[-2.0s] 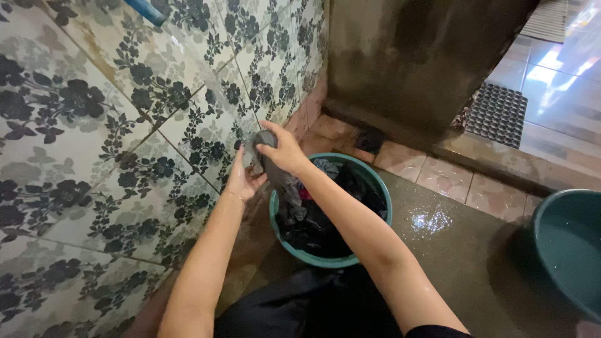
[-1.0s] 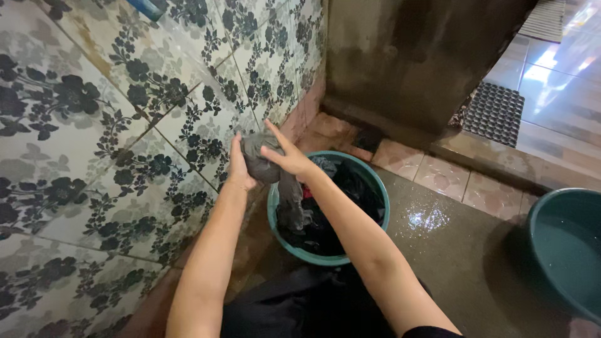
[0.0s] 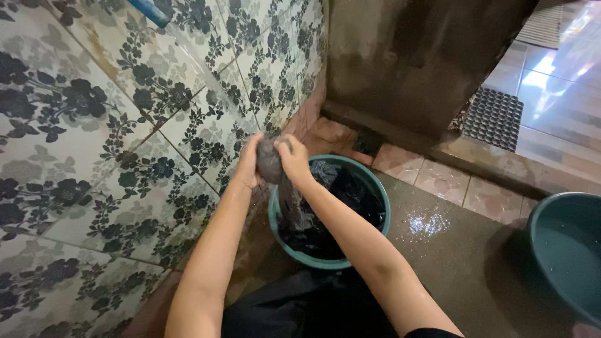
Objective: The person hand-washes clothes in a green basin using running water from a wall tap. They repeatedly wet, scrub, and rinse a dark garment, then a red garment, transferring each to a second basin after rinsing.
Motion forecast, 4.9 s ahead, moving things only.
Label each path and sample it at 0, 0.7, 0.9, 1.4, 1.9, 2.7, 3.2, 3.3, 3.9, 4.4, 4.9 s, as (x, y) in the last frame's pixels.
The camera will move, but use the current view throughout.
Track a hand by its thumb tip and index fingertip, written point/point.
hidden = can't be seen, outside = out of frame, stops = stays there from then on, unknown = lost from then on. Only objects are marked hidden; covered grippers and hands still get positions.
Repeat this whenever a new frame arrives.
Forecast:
plain gray garment: (272, 169) (273, 153) (263, 160) (253, 164) (254, 171) (258, 167) (259, 171) (262, 170) (277, 167) (270, 167) (263, 166)
left hand: (258, 138)/(266, 142) (264, 159)/(265, 143) (255, 151)/(257, 136) (247, 150)/(233, 130) (245, 137)/(238, 130) (242, 140)/(231, 125) (247, 137)/(233, 122) (252, 138)/(234, 118) (256, 140)/(251, 129) (248, 132)/(249, 139) (261, 146)/(246, 127)
right hand: (279, 144)/(278, 144) (302, 118)/(324, 121) (285, 145)/(293, 133) (258, 151)/(250, 137) (244, 128)/(243, 124) (245, 127)/(244, 119) (256, 145)/(254, 129) (256, 140)/(256, 123) (264, 129)/(270, 119) (264, 124)/(261, 132) (256, 129)/(251, 125)

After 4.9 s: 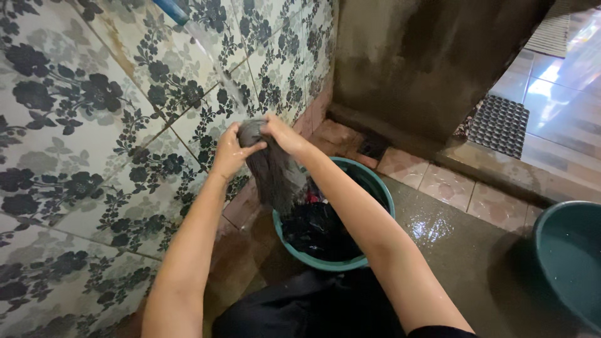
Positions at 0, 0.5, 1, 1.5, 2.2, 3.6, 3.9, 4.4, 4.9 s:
plain gray garment: (269, 165) (263, 145) (289, 121) (307, 143) (318, 151) (340, 170) (344, 168) (343, 147) (345, 137)
left hand: (267, 146)/(253, 127) (277, 141)/(253, 129) (301, 165)/(261, 137) (314, 155)/(315, 139) (289, 115)/(294, 106) (337, 156)/(346, 156) (336, 163)/(351, 158) (359, 160)/(355, 127) (339, 127)/(353, 115)
right hand: (262, 129)/(258, 125) (254, 166)/(267, 127) (275, 125)/(290, 108) (300, 158)/(301, 145) (343, 163)/(349, 156) (324, 213)/(330, 207) (324, 208)/(332, 199) (383, 90)/(366, 87) (390, 148)/(341, 146)

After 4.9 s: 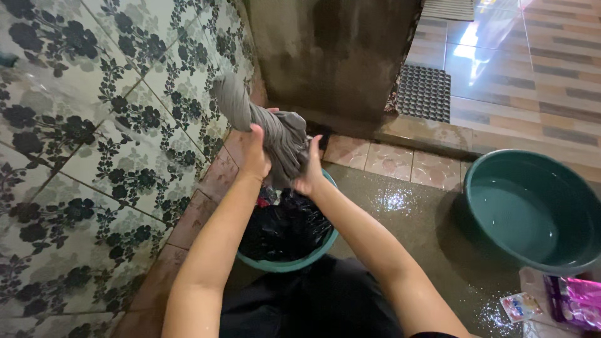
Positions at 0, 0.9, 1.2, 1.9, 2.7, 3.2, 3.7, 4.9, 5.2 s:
plain gray garment: (272, 133) (289, 144) (305, 159) (313, 163) (441, 189) (518, 202) (523, 228) (532, 233) (532, 233)
left hand: (254, 126)/(272, 111) (298, 138)/(299, 152) (310, 169)/(302, 161) (315, 164)/(309, 162) (417, 169)/(425, 189) (450, 182)/(439, 192) (459, 184)/(448, 196) (472, 202)/(459, 215) (460, 193)/(449, 205)
right hand: (321, 135)/(277, 143) (269, 215)/(278, 205) (274, 225)/(275, 217) (293, 221)/(297, 211) (498, 182)/(483, 179) (575, 219)/(556, 206) (563, 236)/(552, 229) (532, 228)/(532, 228) (520, 213)/(517, 211)

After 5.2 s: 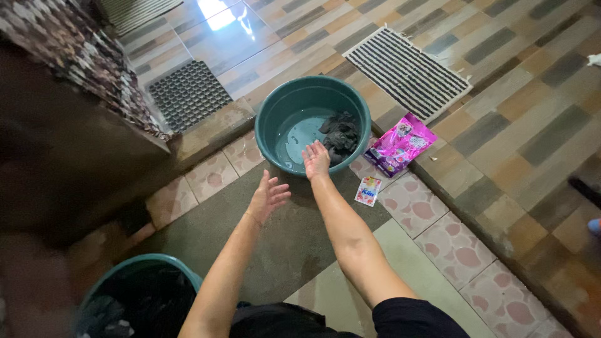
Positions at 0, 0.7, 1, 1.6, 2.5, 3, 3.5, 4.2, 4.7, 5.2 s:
mottled blue-gray garment: (99, 325) (99, 325) (99, 325) (99, 325) (99, 325) (98, 317) (92, 331) outside outside outside
left hand: (265, 172)/(275, 179) (172, 212)/(193, 205) (109, 259)/(138, 243) (130, 325)/(139, 324) (128, 309)/(127, 313) (120, 301)/(109, 301) (112, 323)/(114, 332) outside outside outside
right hand: (317, 140)/(317, 137) (214, 159)/(213, 155) (147, 191)/(146, 186) (114, 327)/(119, 316) (161, 326)/(153, 315) (165, 333)/(158, 321) (148, 336)/(144, 315) outside outside outside

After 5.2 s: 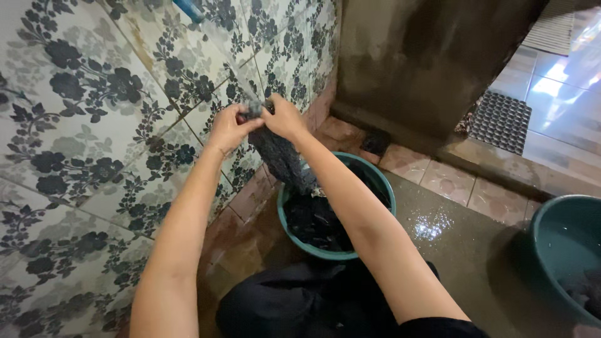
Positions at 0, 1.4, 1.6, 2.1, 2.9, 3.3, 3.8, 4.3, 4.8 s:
mottled blue-gray garment: (275, 150) (281, 152) (269, 161) (261, 144) (279, 141) (261, 137) (259, 157) (250, 158) (267, 157)
left hand: (261, 124)/(250, 119) (249, 129)/(256, 131) (245, 119)/(254, 120) (228, 98)/(237, 98) (251, 123)/(259, 129) (242, 119)/(236, 131) (218, 124)/(222, 119) (221, 114)/(230, 117) (216, 116)/(223, 119)
right hand: (263, 109)/(269, 104) (314, 73)/(305, 78) (305, 117)/(303, 108) (287, 152)/(288, 136) (279, 95)/(274, 86) (250, 88)/(250, 66) (279, 121)/(274, 106) (259, 178)/(263, 153) (316, 147)/(314, 142)

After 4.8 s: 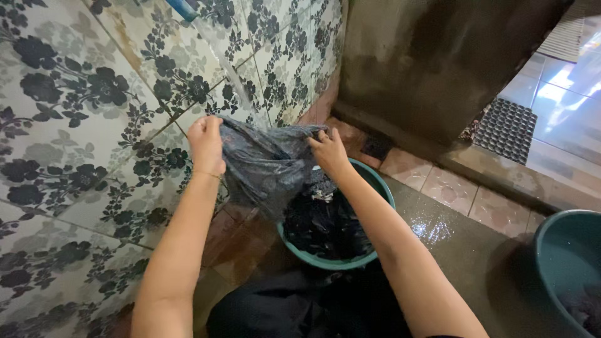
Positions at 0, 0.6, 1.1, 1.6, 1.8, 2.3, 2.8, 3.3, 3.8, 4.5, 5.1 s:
mottled blue-gray garment: (267, 164) (263, 175) (280, 163) (283, 155) (286, 158) (272, 180) (265, 173) (289, 173) (298, 178) (308, 176) (304, 170)
left hand: (214, 120)/(221, 124) (227, 122)/(227, 131) (259, 160)/(258, 155) (257, 144)/(258, 145) (244, 131)/(244, 135) (242, 116)/(246, 118) (231, 117)/(235, 120) (243, 123)/(240, 123) (295, 164)/(282, 153) (292, 186)/(298, 188) (284, 167)/(284, 168)
right hand: (316, 152)/(315, 147) (296, 169)/(299, 165) (288, 108)/(293, 116) (303, 99)/(300, 98) (323, 95)/(319, 88) (293, 159)/(293, 153) (279, 181)/(286, 175) (304, 121)/(300, 131) (292, 108)/(296, 116) (313, 92)/(309, 98) (340, 83)/(334, 88)

